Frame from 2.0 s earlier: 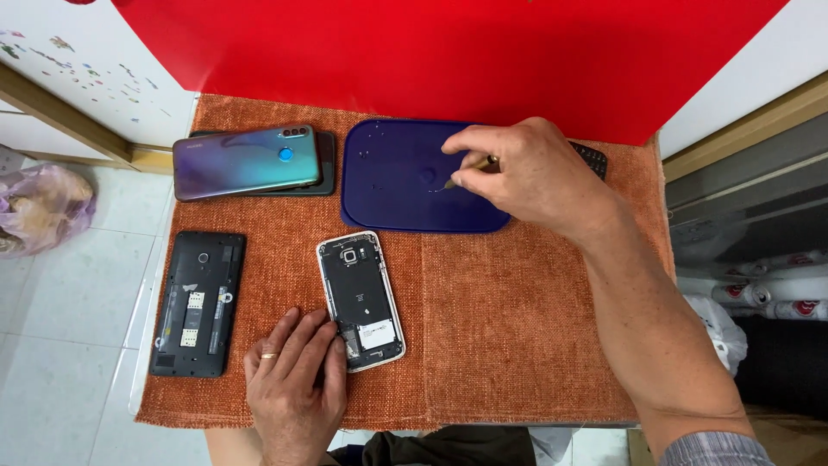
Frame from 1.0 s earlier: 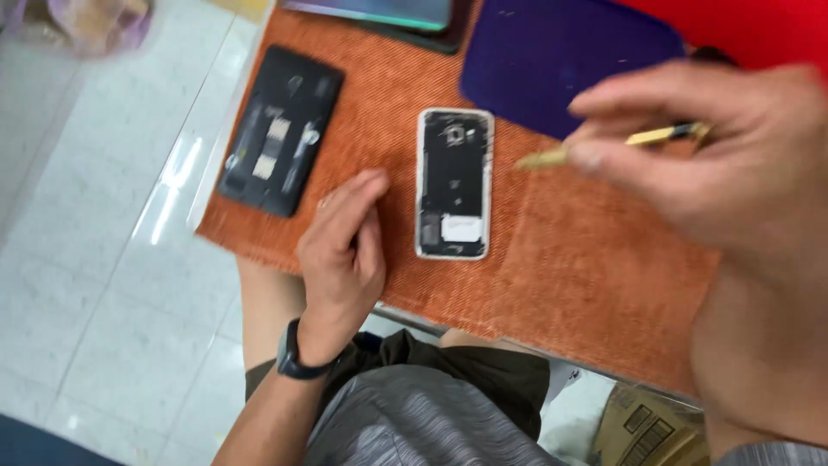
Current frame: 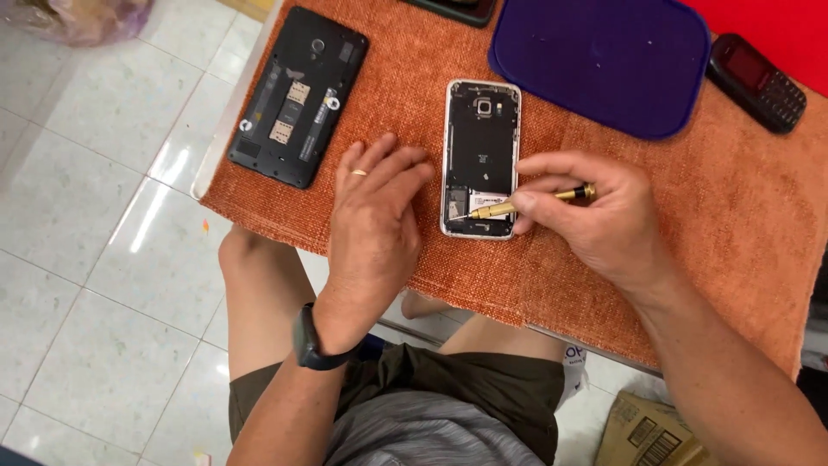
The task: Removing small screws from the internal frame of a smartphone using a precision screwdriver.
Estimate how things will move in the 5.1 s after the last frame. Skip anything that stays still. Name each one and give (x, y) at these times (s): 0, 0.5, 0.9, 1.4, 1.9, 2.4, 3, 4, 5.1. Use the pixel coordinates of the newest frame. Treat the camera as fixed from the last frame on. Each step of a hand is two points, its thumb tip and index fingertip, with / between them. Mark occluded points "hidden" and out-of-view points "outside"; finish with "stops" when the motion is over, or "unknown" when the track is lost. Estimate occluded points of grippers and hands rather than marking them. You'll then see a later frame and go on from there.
left hand: (401, 184)/(429, 162) (399, 184)/(429, 170) (400, 185)/(430, 169) (406, 192)/(434, 178) (458, 225)/(453, 196) (451, 205)/(449, 188) (442, 198)/(447, 186) stops
right hand: (516, 204)/(517, 171) (515, 207)/(515, 173) (511, 208)/(510, 173) (515, 208)/(515, 173) (520, 192)/(520, 159) (519, 188)/(518, 158) (522, 188)/(525, 156) stops

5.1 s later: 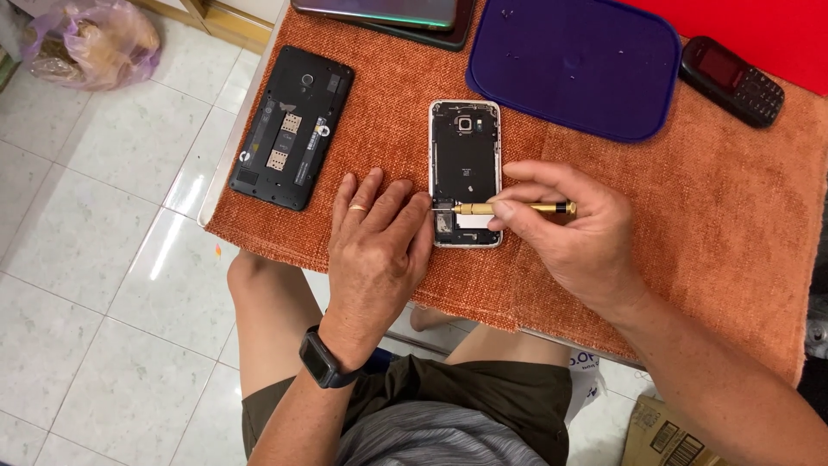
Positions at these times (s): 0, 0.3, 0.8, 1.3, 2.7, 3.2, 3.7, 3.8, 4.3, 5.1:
gold precision screwdriver: (502, 208) (502, 209) (502, 211) (494, 225) (506, 211) (505, 218) (515, 216) (517, 217) (519, 220) (533, 193)
left hand: (431, 209)/(427, 198) (431, 207)/(426, 198) (430, 208)/(425, 199) (429, 210)/(423, 197) (429, 207)/(429, 200) (440, 214)/(431, 199) (436, 219)/(434, 204) (435, 221)/(435, 207) (437, 225)/(437, 212) (425, 216)/(432, 195)
right hand: (495, 209)/(503, 170) (495, 208)/(504, 171) (493, 211)/(504, 174) (482, 230)/(493, 198) (500, 215)/(512, 167) (494, 224)/(508, 171) (512, 217)/(525, 166) (515, 217)/(528, 167) (514, 219)/(525, 168) (514, 202)/(511, 129)

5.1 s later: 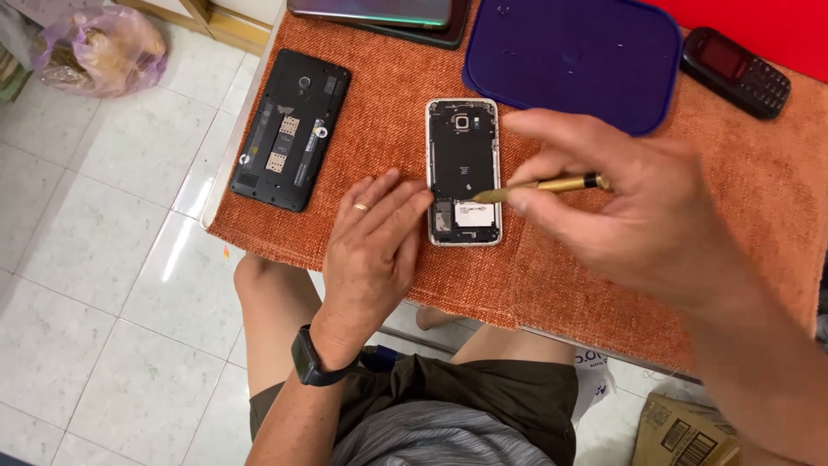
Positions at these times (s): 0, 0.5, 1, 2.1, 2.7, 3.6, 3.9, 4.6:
gold precision screwdriver: (529, 190) (473, 232) (459, 224) (505, 213) (505, 216) (507, 218) (509, 218) (472, 217)
left hand: (424, 215)/(430, 194) (401, 210)/(429, 191) (392, 212)/(434, 192) (411, 207)/(432, 193) stops
right hand: (510, 200)/(506, 127) (476, 236)/(419, 195) (447, 228)/(389, 181) (509, 219)/(506, 170) (502, 221)/(504, 164) (507, 226)/(511, 166) (504, 218)/(519, 162) (448, 219)/(424, 167)

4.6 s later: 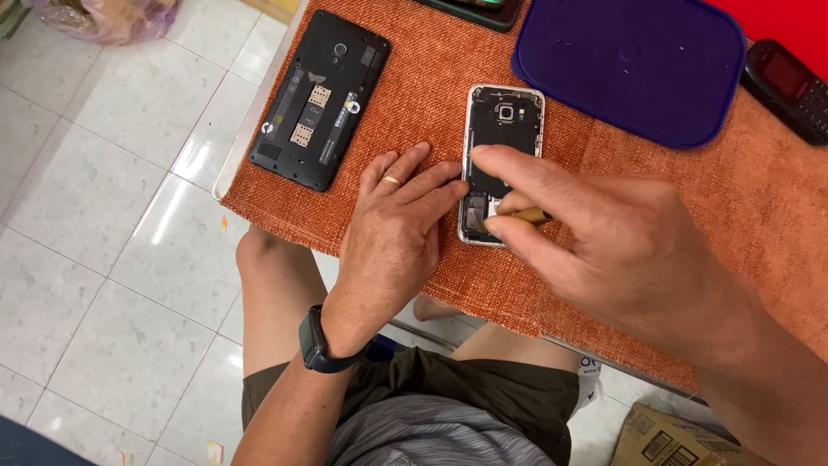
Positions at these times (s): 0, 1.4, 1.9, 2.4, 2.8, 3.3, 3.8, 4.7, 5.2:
left hand: (443, 199)/(466, 185) (437, 197)/(466, 188) (443, 202)/(466, 182) (427, 192)/(466, 201) (435, 194)/(459, 167) (448, 205)/(462, 179) (428, 205)/(455, 184) (441, 192)/(472, 198) (437, 192)/(471, 195)
right hand: (495, 217)/(481, 157) (467, 208)/(441, 180) (472, 229)/(413, 209) (448, 213)/(431, 189) (449, 228)/(422, 197) (486, 202)/(471, 219) (490, 227)/(426, 196) (471, 218)/(412, 197) (462, 206)/(419, 194)

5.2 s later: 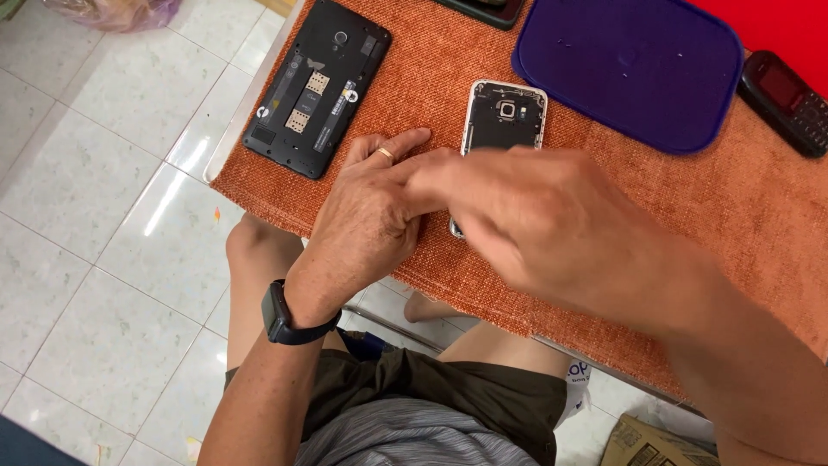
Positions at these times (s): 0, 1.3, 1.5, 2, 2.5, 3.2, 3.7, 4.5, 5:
left hand: (431, 186)/(465, 191) (432, 191)/(467, 199) (433, 192)/(450, 200) (431, 188)/(462, 202) (430, 197)/(473, 193) (438, 190)/(459, 182) (438, 189)/(469, 193) (426, 184)/(457, 197) (427, 188)/(459, 189)
right hand: (454, 197)/(410, 182) (446, 208)/(408, 162) (464, 210)/(395, 181) (453, 193)/(481, 212) (472, 213)/(428, 199) (454, 223)/(392, 193) (455, 208)/(434, 138) (454, 215)/(399, 181) (450, 226)/(399, 192)

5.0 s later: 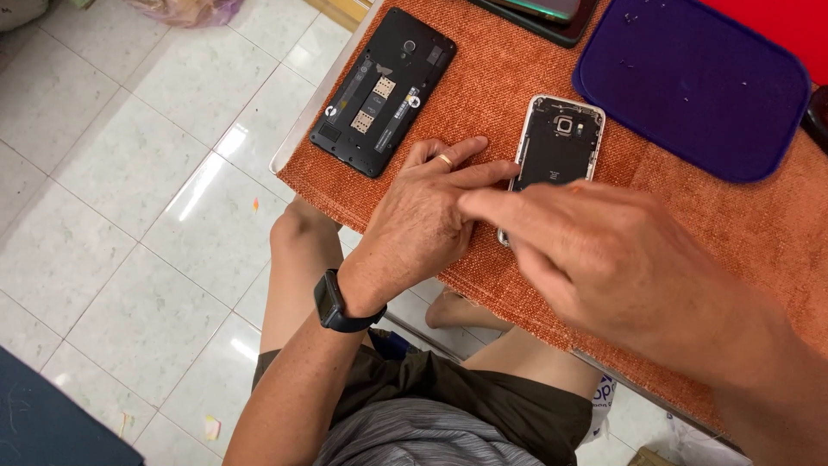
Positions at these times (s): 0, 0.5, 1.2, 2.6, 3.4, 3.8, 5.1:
right hand: (509, 233)/(465, 196) (515, 207)/(478, 181) (526, 212)/(471, 184) (514, 204)/(465, 182) (509, 220)/(462, 187) (511, 216)/(467, 184) (516, 236)/(465, 201)

